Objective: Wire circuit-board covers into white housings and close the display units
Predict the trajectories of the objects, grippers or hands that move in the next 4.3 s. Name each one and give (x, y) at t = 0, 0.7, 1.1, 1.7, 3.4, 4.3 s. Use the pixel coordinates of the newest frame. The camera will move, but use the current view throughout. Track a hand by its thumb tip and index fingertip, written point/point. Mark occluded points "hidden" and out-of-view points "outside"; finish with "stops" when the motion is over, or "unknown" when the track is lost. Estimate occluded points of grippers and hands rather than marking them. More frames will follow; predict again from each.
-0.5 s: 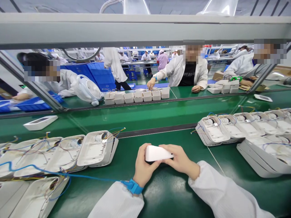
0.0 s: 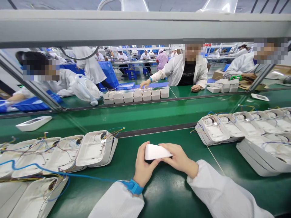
white display unit: (158, 152) (157, 114) stops
white housing with wires: (40, 195) (40, 195) (40, 195) (40, 195) (191, 182) (177, 169)
left hand: (158, 156)/(149, 143) (163, 161)/(163, 152) (165, 164)/(167, 160) (161, 160)/(163, 155) (166, 187)/(169, 190) (163, 156)/(164, 154)
right hand: (160, 159)/(158, 146) (171, 130)/(171, 124) (165, 139)/(165, 142) (164, 140)/(164, 143) stops

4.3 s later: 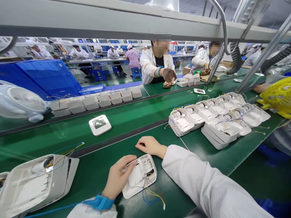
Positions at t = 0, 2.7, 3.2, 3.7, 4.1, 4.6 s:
white housing with wires: (140, 176) hidden hidden (143, 177) (143, 171) (143, 173)
right hand: (136, 146)/(138, 147) (138, 148)/(140, 146) (137, 147)/(138, 145) (147, 74)/(147, 76) (131, 146)/(131, 144) (131, 146)/(131, 145)

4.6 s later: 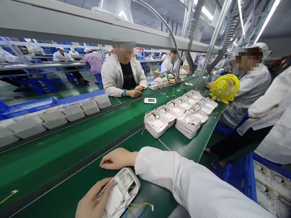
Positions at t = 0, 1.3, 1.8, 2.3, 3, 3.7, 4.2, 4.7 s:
white housing with wires: (119, 193) (120, 198) (117, 197) (118, 196) (116, 196) (111, 201) stops
white display cover with circuit board: (150, 101) (150, 101) (150, 101) (125, 111) (95, 119) outside (55, 216) (63, 211)
left hand: (113, 184)/(112, 181) (111, 182)/(114, 177) (107, 182)/(112, 180) (106, 183)/(111, 183) (106, 181)/(111, 180) (61, 213)/(85, 180) (78, 213)/(93, 183) (79, 212)/(97, 182)
right hand: (101, 167)/(102, 166) (100, 144)/(101, 143) unknown

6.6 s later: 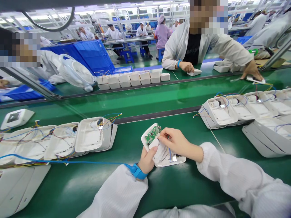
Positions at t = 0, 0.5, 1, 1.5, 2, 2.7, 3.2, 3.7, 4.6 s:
white display cover with circuit board: (154, 142) (154, 141) (155, 141) (155, 142) (157, 145) (157, 144) (157, 145) (158, 134) (151, 140)
left hand: (156, 146)/(155, 136) (156, 145)/(156, 137) (157, 145)/(158, 137) (157, 146)/(160, 138) (159, 148)/(162, 141) (157, 147)/(159, 138) (158, 148)/(162, 140) (138, 138)/(152, 129) (156, 155)/(154, 131)
right hand: (160, 138)/(162, 140) (160, 138)/(162, 140) (161, 137)/(162, 139) (161, 137)/(164, 139) (161, 139)/(159, 126) (160, 141)/(159, 125) (159, 140)/(161, 126) (165, 137)/(163, 139) (166, 144)/(163, 143)

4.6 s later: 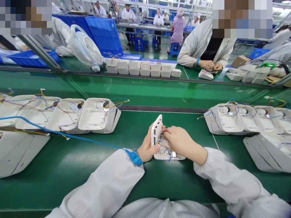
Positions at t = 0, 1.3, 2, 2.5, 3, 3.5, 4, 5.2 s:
white housing with wires: (169, 150) (169, 150) (169, 150) (169, 150) (169, 150) (172, 154) (172, 145) (167, 134)
white display cover with circuit board: (157, 131) (164, 131) (164, 131) (165, 131) (175, 137) (182, 147) (181, 141) (175, 139)
left hand: (159, 146)/(160, 124) (163, 146)/(166, 126) (163, 143)/(166, 127) (164, 145)/(164, 125) (168, 154)/(173, 128) (174, 170)/(178, 135) (173, 149)/(171, 129) (163, 136)/(163, 130)
right hand: (169, 139)/(165, 137) (165, 135)/(164, 137) (171, 148)/(175, 150) (168, 145)/(171, 144) (170, 139)/(170, 140) (168, 127)/(165, 126) (175, 128)/(173, 125) (175, 135)/(174, 122)

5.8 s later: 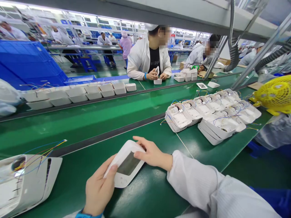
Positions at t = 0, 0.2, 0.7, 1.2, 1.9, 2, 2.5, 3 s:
white housing with wires: (126, 162) (122, 151) (123, 168) (123, 168) (138, 141) (138, 141) (123, 107) (123, 107)
white display cover with circuit board: (128, 164) (122, 158) (126, 175) (125, 174) (137, 138) (137, 138) (122, 105) (122, 105)
left hand: (115, 164)/(115, 158) (106, 163)/(106, 155) (128, 172)/(117, 155) (129, 170)/(119, 159) (130, 166)/(128, 153) (130, 167)/(130, 156) (132, 167)/(134, 161) (133, 168)/(134, 161)
right hand: (131, 157)/(132, 138) (128, 170)/(127, 157) (128, 178)/(123, 157) (128, 171)/(125, 159) (146, 130)/(149, 139) (146, 129)/(148, 137) (133, 137)/(132, 137) (132, 141)/(130, 141)

